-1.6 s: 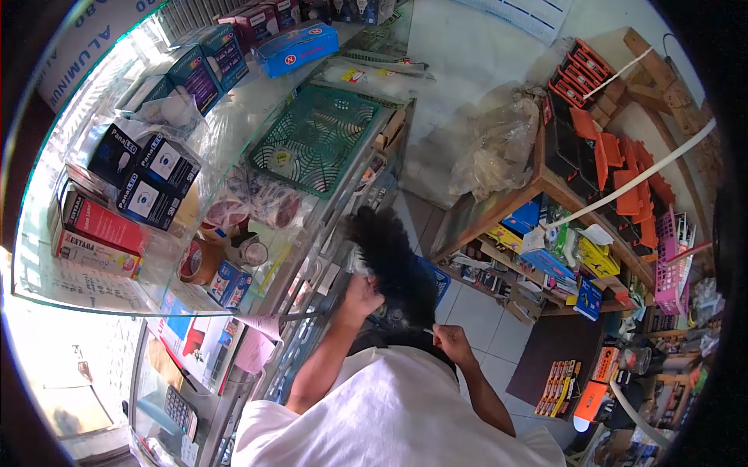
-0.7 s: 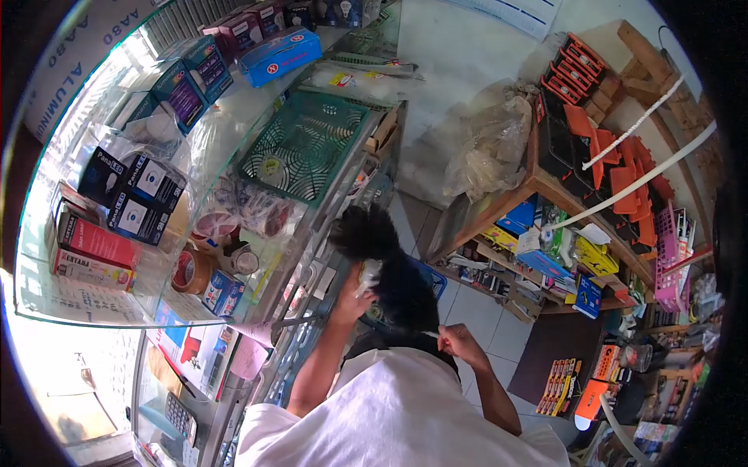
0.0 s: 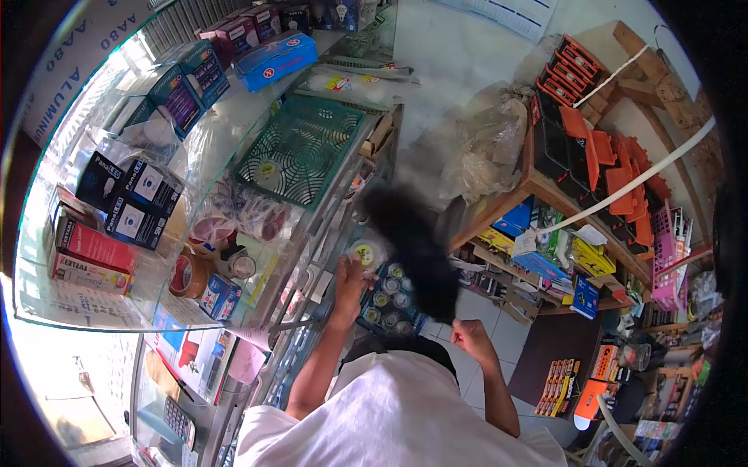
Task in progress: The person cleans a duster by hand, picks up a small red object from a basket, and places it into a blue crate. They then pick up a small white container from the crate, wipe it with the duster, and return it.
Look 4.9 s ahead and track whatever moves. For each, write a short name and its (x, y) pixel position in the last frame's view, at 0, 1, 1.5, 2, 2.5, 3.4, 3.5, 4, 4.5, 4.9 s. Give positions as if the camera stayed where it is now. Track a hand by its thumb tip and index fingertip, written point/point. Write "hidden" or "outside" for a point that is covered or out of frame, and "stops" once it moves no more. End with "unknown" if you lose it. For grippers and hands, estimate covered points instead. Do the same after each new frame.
black feather duster with pink handle: (418, 257) (391, 284) (397, 275) (536, 140) (561, 144) stops
small wrapped white container with yellow label: (365, 255) hidden hidden (346, 253) (322, 269) (294, 163) (287, 174) (291, 182) stops
left hand: (357, 258)/(365, 258) (355, 273)/(366, 282) (352, 265)/(366, 268) (343, 266)/(359, 268) (313, 279)/(332, 284) (320, 279)/(326, 270) (326, 292)/(332, 284) (338, 303)/(346, 298) (372, 316)/(377, 318) (382, 350)/(385, 353)
right hand: (455, 320)/(456, 342) (444, 328)/(448, 346) (447, 325)/(452, 341) (531, 231)/(530, 221) (562, 181)/(557, 175) (298, 160)/(305, 145) (285, 160)/(292, 150) (288, 179)/(291, 164) (413, 221)/(414, 221) (406, 293)/(420, 286)

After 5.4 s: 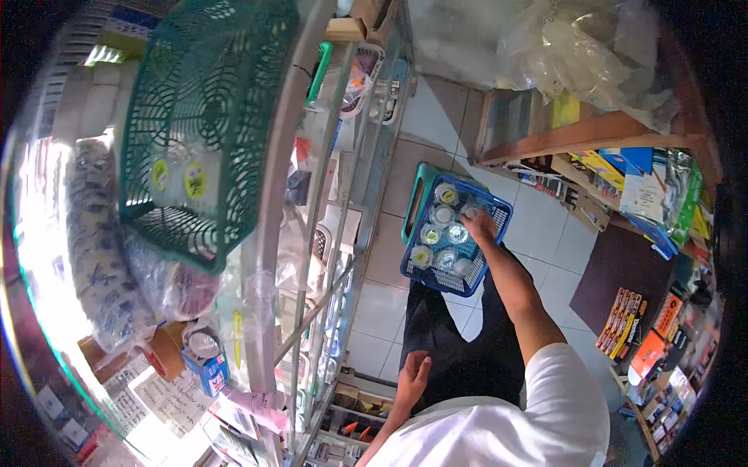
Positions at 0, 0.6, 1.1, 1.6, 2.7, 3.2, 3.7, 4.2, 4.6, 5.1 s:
black feather duster with pink handle: hidden hidden hidden hidden (481, 313) (470, 301) (441, 310) (437, 318) (489, 293) (458, 308)
small wrapped white container with yellow label: (470, 212) (421, 354) (411, 382) (422, 394) (391, 302) (391, 293) (340, 350) (317, 365) (343, 381) (330, 360)
left hand: (428, 359)/(426, 356) (409, 368)/(442, 380) (389, 383)/(415, 395) (396, 396)/(421, 397) (386, 327)/(393, 321) (384, 323)/(393, 313) (321, 344)/(346, 349) (298, 361)/(326, 389) (307, 385)/(321, 378) (336, 376)/(310, 368)
right hand: (460, 215)/(481, 207) (424, 372)/(422, 345) (604, 458)/(696, 355) unknown

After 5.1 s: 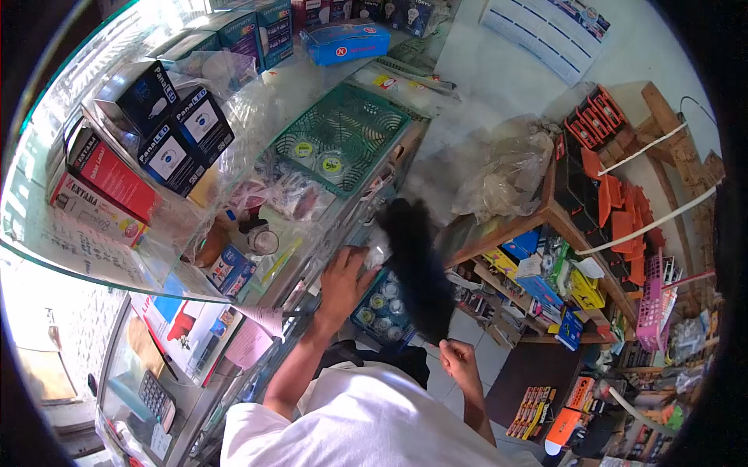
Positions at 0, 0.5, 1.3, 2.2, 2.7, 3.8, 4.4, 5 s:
black feather duster with pink handle: (421, 273) (425, 272) (416, 276) (416, 272) (431, 263) (459, 201) (575, 180) (580, 174)
small wrapped white container with yellow label: (375, 252) (378, 259) (360, 254) (373, 233) hidden (399, 203) (379, 242) (362, 245)
left hand: (367, 272)/(364, 254) (367, 273)/(371, 254) (362, 275)/(367, 263) (371, 261)/(380, 244) (395, 256)/(405, 241) (391, 210)/(401, 219) (371, 249)/(383, 258) (353, 252)/(366, 258)
right hand: (444, 344)/(447, 362) (448, 344)/(452, 364) (448, 339)/(454, 360) (460, 330)/(466, 351) (467, 327)/(473, 349) (502, 275)/(500, 268) (574, 207)/(580, 195) (569, 223)/(592, 211)

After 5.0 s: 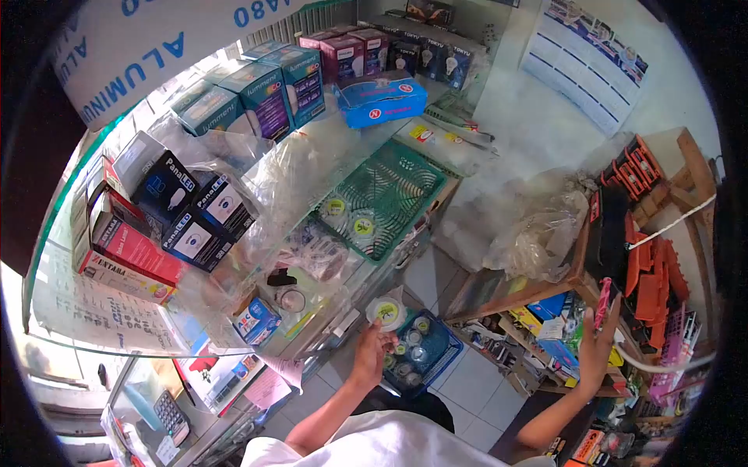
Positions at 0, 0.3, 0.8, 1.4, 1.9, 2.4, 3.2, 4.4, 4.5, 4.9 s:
black feather duster with pink handle: (611, 243) (610, 248) (610, 248) (610, 248) (610, 248) (610, 248) (610, 248) (610, 248) (612, 246) (607, 262)
small wrapped white container with yellow label: (386, 312) (394, 312) (374, 182) (356, 189) stops
small wrapped white container with yellow label: hidden hidden (423, 324) (423, 324) (423, 324) (423, 324) (431, 330) (405, 391) (404, 394) (386, 396)
left hand: (376, 322)/(388, 326) (382, 320)/(390, 322) (384, 329)/(392, 321) (367, 352)/(373, 351) (372, 365)/(378, 369) (311, 446)/(313, 450) (321, 427)/(321, 429) (391, 389)/(404, 383) (391, 391)/(404, 386) (370, 388)/(387, 389)
right hand: (591, 309)/(617, 293) (484, 330)/(512, 300) (374, 177)/(388, 170) (354, 205)/(376, 200) (472, 237)/(477, 222) (417, 334)/(429, 332) (428, 332)/(435, 335) (617, 310)/(607, 316) (607, 295)/(596, 296) (565, 345)/(570, 335)

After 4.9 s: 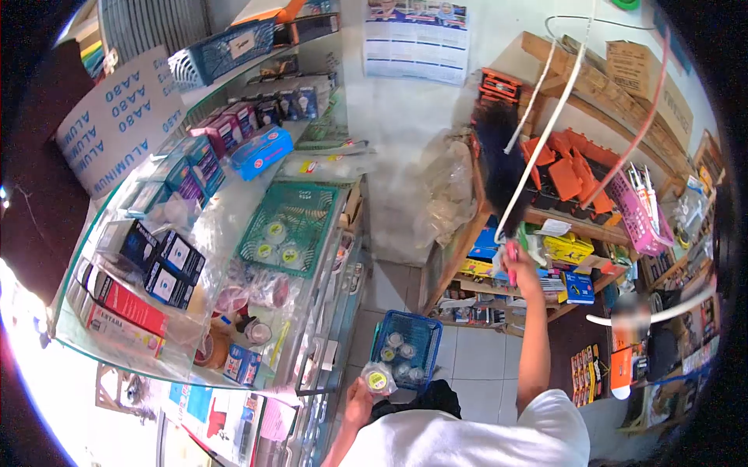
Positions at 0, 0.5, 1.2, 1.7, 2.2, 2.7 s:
black feather duster with pink handle: (503, 175) (479, 327) (387, 335) (393, 317) (384, 321) (381, 332)
small wrapped white container with yellow label: (378, 379) (372, 354) (351, 330) (333, 309) (330, 320) (340, 338)
left hand: (360, 379)/(376, 374) (356, 353)/(378, 352) (344, 324)/(342, 310) (325, 321)/(340, 315) (325, 315)/(347, 315) (326, 328)/(350, 320)
right hand: (504, 255)/(505, 246) (460, 380)/(465, 391) (431, 392)/(437, 394) (431, 385)/(437, 386) (438, 377)/(442, 381) (436, 369)/(442, 377)

